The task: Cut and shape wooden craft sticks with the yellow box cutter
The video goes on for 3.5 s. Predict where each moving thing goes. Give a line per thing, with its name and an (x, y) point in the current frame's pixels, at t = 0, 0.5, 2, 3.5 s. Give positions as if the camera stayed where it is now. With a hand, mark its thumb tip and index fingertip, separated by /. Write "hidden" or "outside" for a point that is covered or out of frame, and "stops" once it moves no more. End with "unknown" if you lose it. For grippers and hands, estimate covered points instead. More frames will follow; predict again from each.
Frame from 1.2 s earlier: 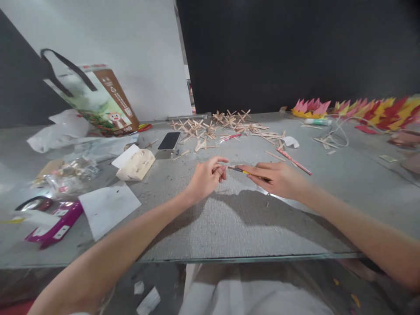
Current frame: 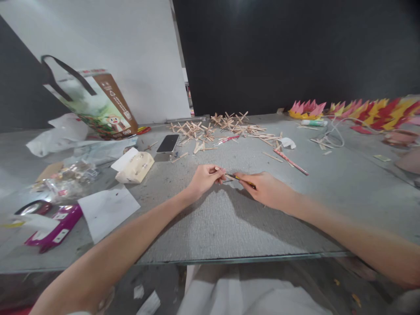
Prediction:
yellow and black box cutter: (245, 182) (244, 179) (244, 174) (257, 158)
wooden craft stick: (223, 174) (222, 171) (225, 161) (233, 185)
left hand: (228, 170)/(226, 177) (227, 166)/(228, 171) (225, 169)/(226, 159) (234, 186)/(234, 171)
right hand: (242, 182)/(233, 181) (242, 181)/(233, 178) (241, 178)/(231, 175) (257, 164)/(254, 166)

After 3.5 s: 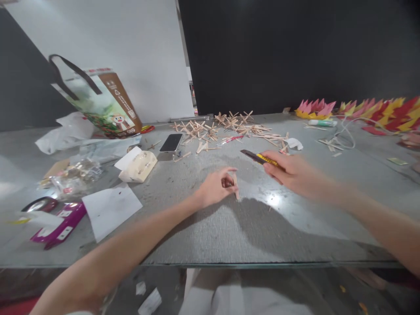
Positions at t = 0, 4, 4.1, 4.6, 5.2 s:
yellow and black box cutter: (262, 159) (265, 181) (270, 183) (266, 184) (275, 190)
wooden craft stick: (236, 187) (243, 195) stops
left hand: (238, 188)/(238, 173) (249, 206)/(246, 191) (249, 205)/(246, 189) stops
right hand: (263, 166)/(259, 168) (249, 193)/(266, 185) (249, 193)/(269, 187) (253, 192)/(274, 193) (252, 192)/(275, 192)

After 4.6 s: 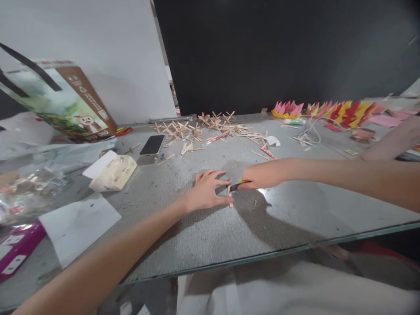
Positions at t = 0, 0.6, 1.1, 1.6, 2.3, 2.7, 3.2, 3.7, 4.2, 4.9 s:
yellow and black box cutter: (250, 181) (258, 186) (259, 184) (259, 185) (239, 185) (237, 194) (234, 191) (231, 191) (240, 185) (246, 179)
wooden craft stick: (230, 193) (231, 195) (230, 195) (230, 195) (229, 193) (229, 196) (229, 195) (231, 197) (232, 182) (225, 181)
right hand: (239, 190)/(258, 189) (238, 190)/(259, 188) (238, 190)/(259, 187) (239, 189)/(261, 188) (234, 190)/(231, 189) (238, 195)/(228, 196) (233, 193)/(228, 193) (234, 193)/(228, 191) (242, 185)/(232, 183) (242, 180)/(236, 178)

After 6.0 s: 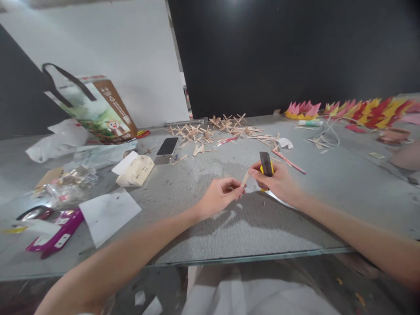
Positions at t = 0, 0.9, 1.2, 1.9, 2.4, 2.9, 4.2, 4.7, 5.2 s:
yellow and black box cutter: (266, 166) (256, 164) (259, 177) (255, 181) (254, 181) (254, 180) (252, 178) (246, 178) (243, 181)
wooden craft stick: (243, 183) (239, 188) (239, 188) (238, 190) stops
left hand: (247, 190)/(245, 193) (242, 199)/(240, 174) (242, 200)/(242, 182) (242, 200)/(243, 183) (242, 200)/(243, 183) (243, 200)/(243, 183) (243, 200)/(243, 184) (245, 201)/(242, 189) (244, 200)/(241, 188)
right hand: (249, 171)/(251, 175) (251, 169)/(252, 167) (258, 181)/(260, 185) (254, 184)/(261, 188) (254, 184)/(253, 186) (253, 184)/(257, 188) (252, 181)/(251, 187) (250, 181)/(247, 185) (247, 181)/(249, 184)

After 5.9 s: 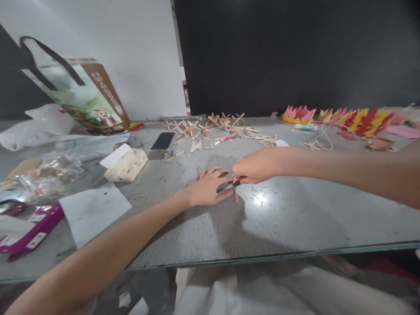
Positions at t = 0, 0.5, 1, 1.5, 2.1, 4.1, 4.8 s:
yellow and black box cutter: (239, 181) (238, 183) (237, 183) (234, 184) (235, 184) (256, 168) (248, 177)
wooden craft stick: (236, 193) (233, 191) (235, 192) (233, 188) (233, 193) (234, 195) (225, 164)
left hand: (235, 193)/(238, 181) (222, 202)/(230, 202) (221, 181)/(238, 186) (213, 184)/(224, 193) (213, 188)/(228, 197) (226, 189)/(227, 194) (229, 171)/(227, 170)
right hand: (245, 181)/(250, 185) (244, 182)/(247, 187) (244, 182)/(246, 186) (238, 184)/(248, 185) (242, 181)/(243, 186) (253, 169)/(253, 172) (247, 183)/(237, 168)

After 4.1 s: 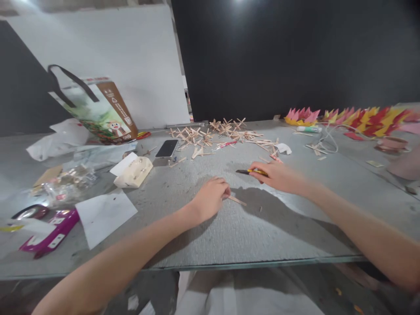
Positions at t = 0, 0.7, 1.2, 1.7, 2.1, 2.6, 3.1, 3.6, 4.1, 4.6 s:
yellow and black box cutter: (255, 172) (246, 182) (245, 185) (244, 184) (244, 183) (245, 186) (245, 197) (245, 182) (245, 182) (253, 177)
wooden craft stick: (235, 199) (223, 170) (223, 171) (226, 169) (225, 167) (226, 167) (228, 169) (223, 165) (225, 164) (238, 180)
left hand: (226, 194)/(228, 199) (228, 177)/(225, 176) (227, 177)/(223, 173) (225, 177)/(225, 170) (227, 174)/(225, 174) (226, 172)/(226, 173) (228, 177)/(228, 174) (227, 171)/(223, 171) (227, 171)/(224, 171) (239, 187)/(238, 186)
right hand: (253, 174)/(253, 176) (244, 188)/(235, 173) (245, 189)/(233, 174) (243, 191)/(232, 175) (242, 188)/(233, 173) (242, 186)/(234, 174) (238, 189)/(229, 179) (242, 183)/(235, 171) (242, 185)/(235, 174) (239, 185)/(242, 176)

